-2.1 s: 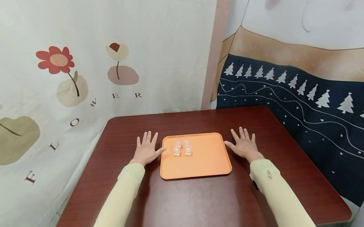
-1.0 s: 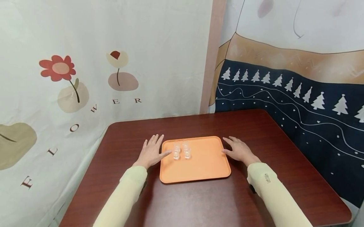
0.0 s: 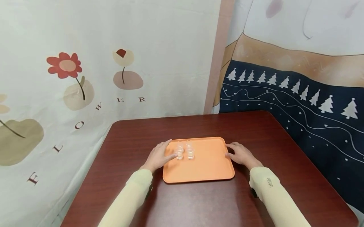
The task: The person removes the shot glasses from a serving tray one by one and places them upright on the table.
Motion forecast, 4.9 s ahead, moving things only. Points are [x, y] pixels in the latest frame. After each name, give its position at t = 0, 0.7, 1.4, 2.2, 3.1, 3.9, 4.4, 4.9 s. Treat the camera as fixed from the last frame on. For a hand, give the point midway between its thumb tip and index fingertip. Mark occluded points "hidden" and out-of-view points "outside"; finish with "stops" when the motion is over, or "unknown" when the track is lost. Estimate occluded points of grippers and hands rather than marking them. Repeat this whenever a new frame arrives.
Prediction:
clear shot glass: [179, 155] [179, 155] [180, 154] [170, 145] [156, 140] stops
left hand: [169, 147] [172, 152] [175, 154] [165, 145] [151, 139] [154, 132] [169, 142] [174, 146]

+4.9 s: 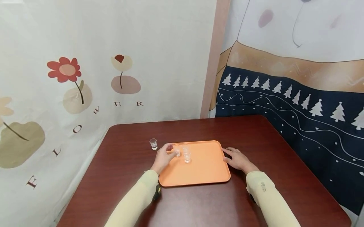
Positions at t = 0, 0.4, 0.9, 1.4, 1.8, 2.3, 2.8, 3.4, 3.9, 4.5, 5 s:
clear shot glass: [177, 151] [177, 152] [176, 151] [171, 149] [162, 147] [154, 150] stops
left hand: [171, 149] [172, 149] [171, 150] [167, 148] [157, 147] [148, 149] [148, 150] [145, 145] [158, 142] [167, 147] [175, 153]

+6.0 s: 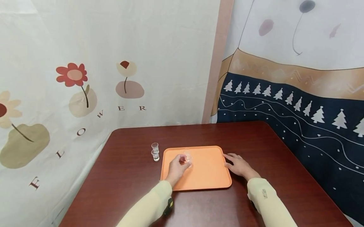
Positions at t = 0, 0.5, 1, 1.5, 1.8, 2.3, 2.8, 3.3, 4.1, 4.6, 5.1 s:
clear shot glass: [188, 162] [188, 162] [186, 159] [179, 156] [173, 156] [162, 157] [154, 160] stops
left hand: [184, 162] [184, 162] [182, 159] [174, 155] [170, 155] [157, 157] [148, 159] [148, 162] [147, 151] [162, 144] [174, 150]

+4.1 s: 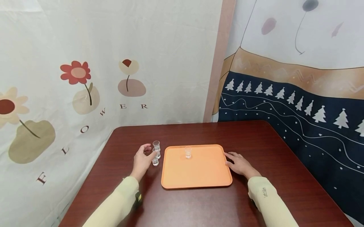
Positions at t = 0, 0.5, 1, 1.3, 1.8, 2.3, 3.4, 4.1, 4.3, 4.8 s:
clear shot glass: [188, 153] [188, 153] [188, 153] [188, 153] [187, 153] [187, 153] [180, 153] [168, 157] [165, 159] [155, 167]
left hand: [149, 148] [163, 142] [175, 149] [180, 150] [183, 151] [183, 152] [176, 152] [164, 156] [161, 159] [150, 166]

